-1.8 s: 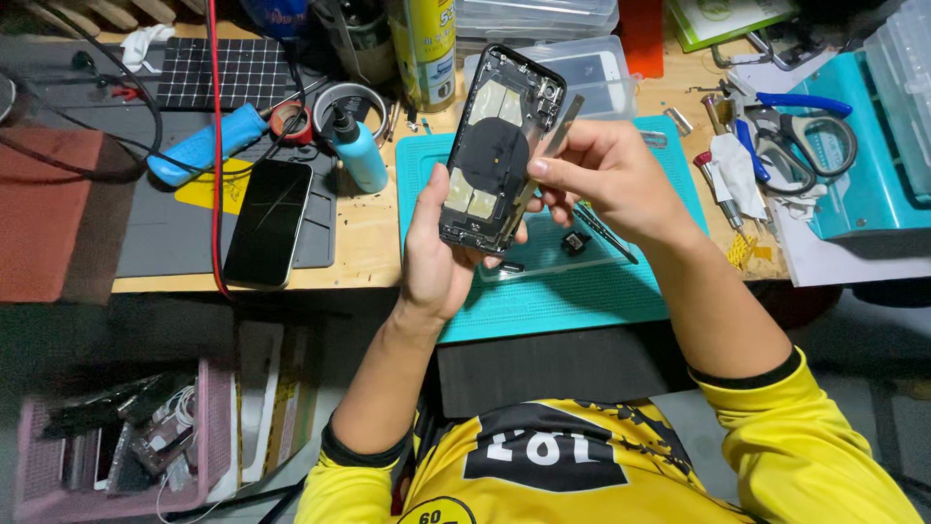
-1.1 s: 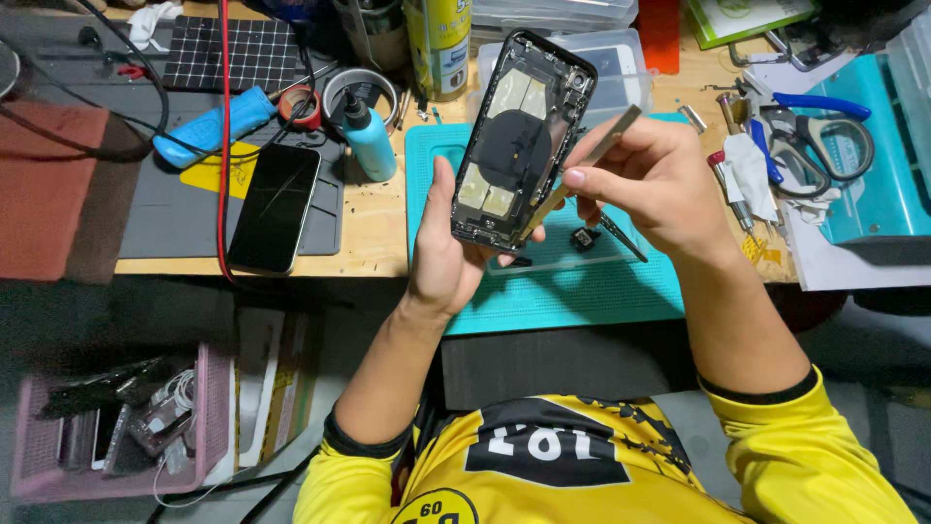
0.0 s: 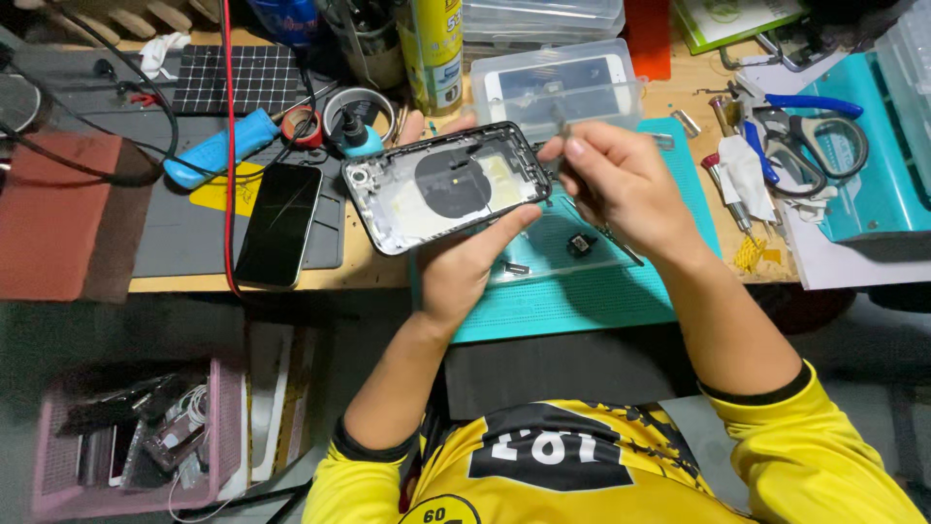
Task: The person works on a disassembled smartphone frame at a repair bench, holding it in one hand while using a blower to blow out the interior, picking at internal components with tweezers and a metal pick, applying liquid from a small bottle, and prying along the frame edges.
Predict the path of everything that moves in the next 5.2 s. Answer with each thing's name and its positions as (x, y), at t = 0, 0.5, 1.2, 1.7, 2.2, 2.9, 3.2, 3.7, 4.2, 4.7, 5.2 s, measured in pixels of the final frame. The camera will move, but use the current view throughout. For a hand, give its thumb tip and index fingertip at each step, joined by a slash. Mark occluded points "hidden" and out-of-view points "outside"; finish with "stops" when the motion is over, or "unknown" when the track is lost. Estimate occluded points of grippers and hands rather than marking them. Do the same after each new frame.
disassembled smartphone frame: (448, 186) (501, 227) (470, 219) (491, 185) (499, 185) (506, 179) (506, 179) (511, 186) (510, 180) (509, 187) (508, 188)
flat metal pry tool: (561, 143) (598, 142) (639, 143) (554, 214) (543, 214) (540, 217) (528, 215) (525, 224) (524, 223) (527, 222) (520, 223)
left hand: (534, 216)/(428, 120) (471, 176)/(510, 149) (423, 179)/(442, 170) (420, 178)/(442, 145) (419, 188)/(433, 146) (435, 203)/(422, 133) (389, 183)/(454, 155) (400, 195)/(465, 169) (396, 194)/(464, 166) (401, 197)/(472, 172) (403, 197)/(471, 170)
right hand: (573, 143)/(548, 158) (568, 152)/(556, 158) (644, 131)/(630, 127) (569, 223)/(578, 216) (548, 220)/(566, 215) (538, 223)/(553, 215) (525, 225)/(543, 221) (520, 231)/(547, 230) (522, 226)/(547, 235) (520, 232)/(552, 229) (513, 231)/(548, 233)

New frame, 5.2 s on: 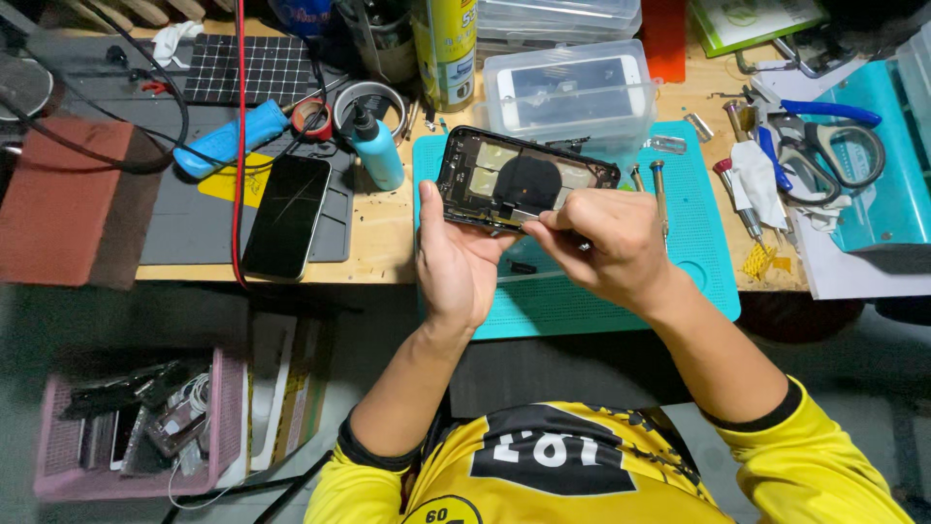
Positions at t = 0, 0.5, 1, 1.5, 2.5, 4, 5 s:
disassembled smartphone frame: (525, 183) (490, 183) (458, 209) (422, 233) (398, 234) (538, 233) (542, 237)
flat metal pry tool: (535, 218) (511, 202) (475, 215) (446, 204) (428, 213) (583, 225) (587, 228)
small light-blue squeeze bottle with black nozzle: (375, 151) (375, 151) (375, 151) (378, 139) (386, 92) (613, 197) (615, 193)
left hand: (421, 187)/(490, 163) (467, 213)/(461, 167) (464, 227)/(406, 161) (413, 238)/(368, 169) (385, 225)/(375, 183) (530, 244)/(520, 177) (534, 248)/(525, 182)
right hand: (528, 226)/(563, 231) (504, 210)/(518, 198) (468, 211)/(462, 208) (384, 160)/(390, 103) (379, 111)/(375, 37) (607, 229)/(612, 167) (603, 218)/(596, 155)

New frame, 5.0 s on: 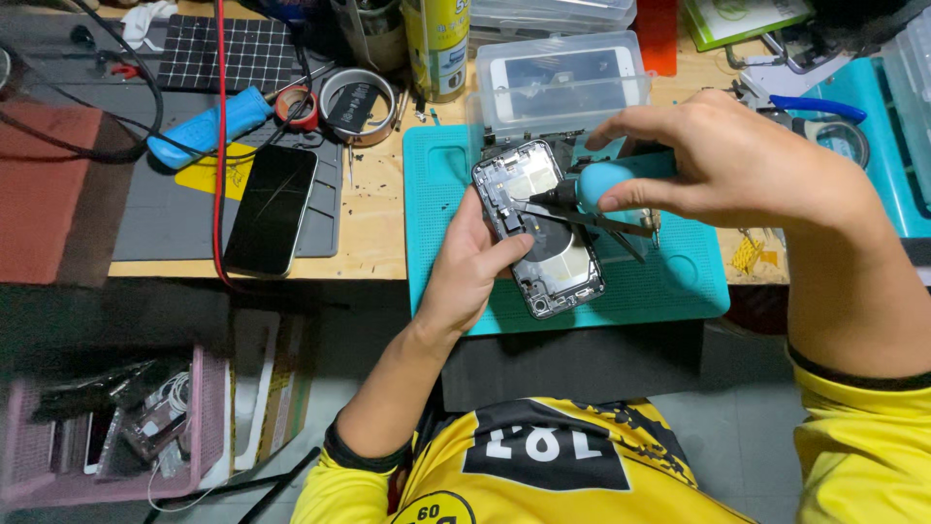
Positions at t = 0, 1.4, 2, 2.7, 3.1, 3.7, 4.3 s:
disassembled smartphone frame: (538, 229) (535, 227) (542, 217) (538, 213) (526, 213) (510, 215) (510, 189)
flat metal pry tool: (585, 218) (585, 217) (589, 203) (573, 195) (545, 200) (530, 210) (514, 216)
small light-blue squeeze bottle with black nozzle: (618, 182) (700, 123) (692, 126) stops
left hand: (530, 240)/(520, 171) (524, 232)/(517, 172) (526, 219)/(521, 169) (523, 225)/(505, 158) (521, 224)/(473, 137) (483, 199)/(456, 148) (433, 188)/(443, 158)
right hand: (604, 208)/(595, 142) (677, 136)/(694, 76) (693, 133)/(721, 107) (591, 210)/(596, 164) (557, 221)/(547, 197) (552, 235)/(535, 207) (524, 235)/(515, 216)

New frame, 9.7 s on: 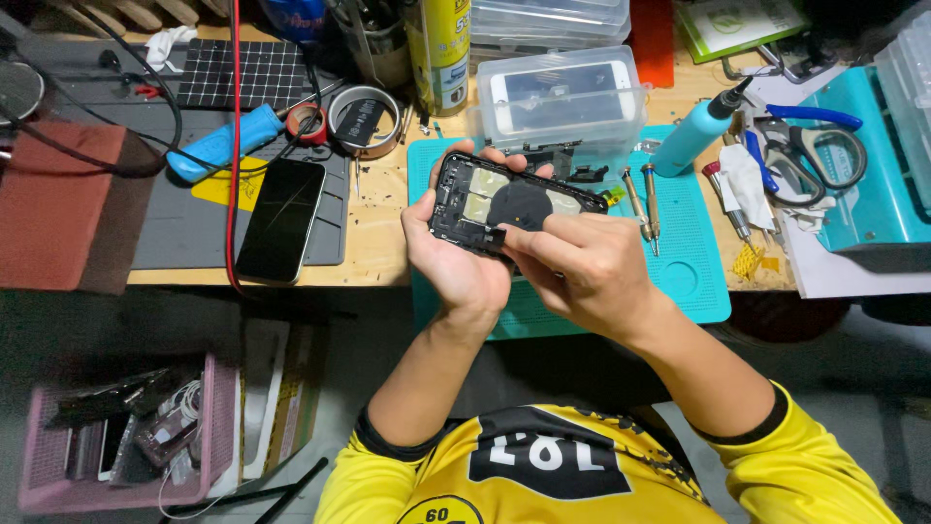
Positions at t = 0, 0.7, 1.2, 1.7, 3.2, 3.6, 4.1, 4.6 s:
disassembled smartphone frame: (518, 207) (520, 209) (519, 203) (513, 199) (507, 216) (536, 242) (536, 258) (531, 251)
flat metal pry tool: (498, 229) (497, 242) (494, 239) (500, 230) (566, 165) (545, 186) (545, 204) (561, 183)
left hand: (426, 192)/(469, 150) (429, 197)/(470, 154) (427, 197)/(462, 149) (421, 189)/(453, 140) (423, 147)/(483, 125) (481, 121)/(550, 146) (491, 135)/(560, 162) (526, 210)/(544, 154)
right hand: (509, 253)/(509, 240) (507, 260)/(510, 249) (504, 260)/(504, 246) (507, 251)/(504, 236) (573, 179)/(575, 164) (522, 237)/(536, 181) (535, 213)/(544, 201) (539, 198)/(554, 191)

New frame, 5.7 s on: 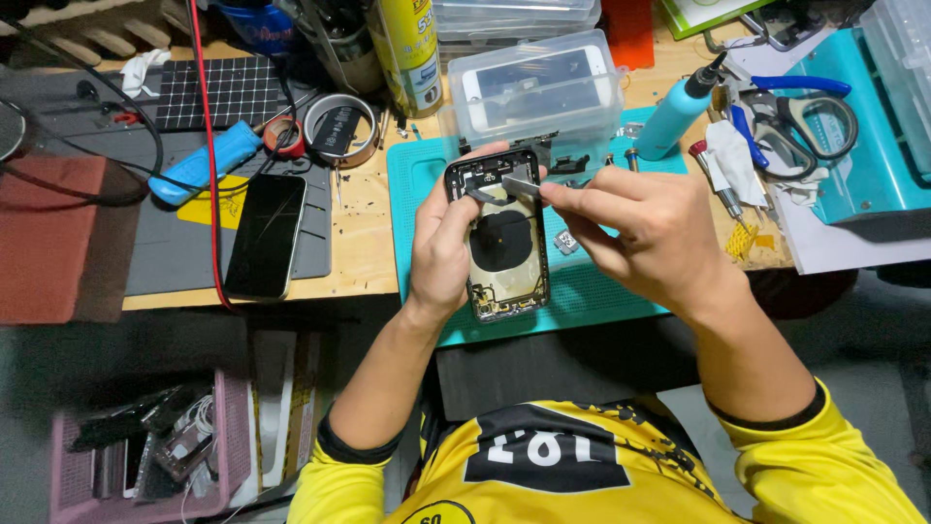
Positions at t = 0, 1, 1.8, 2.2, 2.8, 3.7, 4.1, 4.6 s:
disassembled smartphone frame: (499, 236) (491, 242) (489, 254) (487, 255) (478, 140) (395, 178) (443, 136) (450, 136)
flat metal pry tool: (545, 194) (560, 195) (553, 189) (571, 143) (586, 98) (539, 201) (561, 242) (561, 242)
left hand: (478, 194)/(506, 145) (471, 203)/(497, 155) (460, 197)/(501, 156) (461, 195)/(506, 154) (499, 212)/(509, 159) (454, 196)/(481, 187) (479, 193)/(503, 206) (459, 192)/(484, 136)
right hand: (566, 217)/(545, 192) (575, 217)/(552, 190) (574, 204)/(556, 184) (571, 163)/(572, 165) (582, 122)/(591, 157) (555, 227)/(558, 210) (604, 187)/(619, 188) (619, 181)/(630, 175)

